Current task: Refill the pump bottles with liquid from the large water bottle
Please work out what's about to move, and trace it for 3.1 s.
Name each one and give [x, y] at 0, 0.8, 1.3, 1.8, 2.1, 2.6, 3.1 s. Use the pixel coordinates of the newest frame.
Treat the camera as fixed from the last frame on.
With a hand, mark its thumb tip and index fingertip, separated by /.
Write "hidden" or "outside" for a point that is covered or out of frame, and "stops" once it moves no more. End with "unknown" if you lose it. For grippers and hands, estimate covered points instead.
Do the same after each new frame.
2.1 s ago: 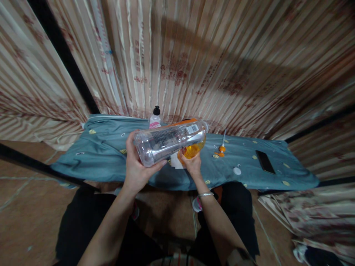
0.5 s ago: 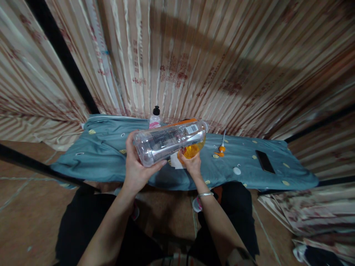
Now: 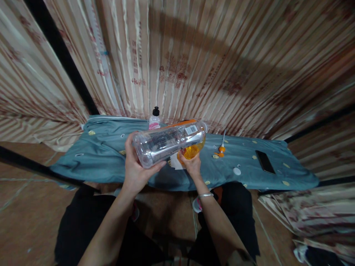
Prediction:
large clear plastic water bottle: [168, 143] [167, 142] [167, 142] [167, 144] [168, 144] [169, 147] [171, 150]
small orange translucent bottle: [192, 150] [192, 150] [193, 148] [194, 147] stops

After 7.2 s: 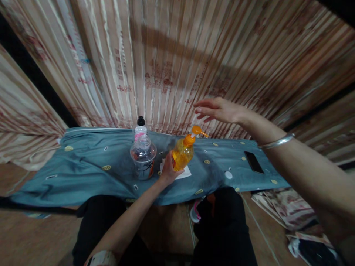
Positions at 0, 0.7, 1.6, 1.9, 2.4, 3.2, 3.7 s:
right hand: [192, 119]/[189, 113] [190, 146]/[185, 137] [184, 149]/[189, 139] [189, 150]/[187, 142] [190, 150]/[186, 142] [184, 149]/[190, 138] [185, 149]/[187, 139]

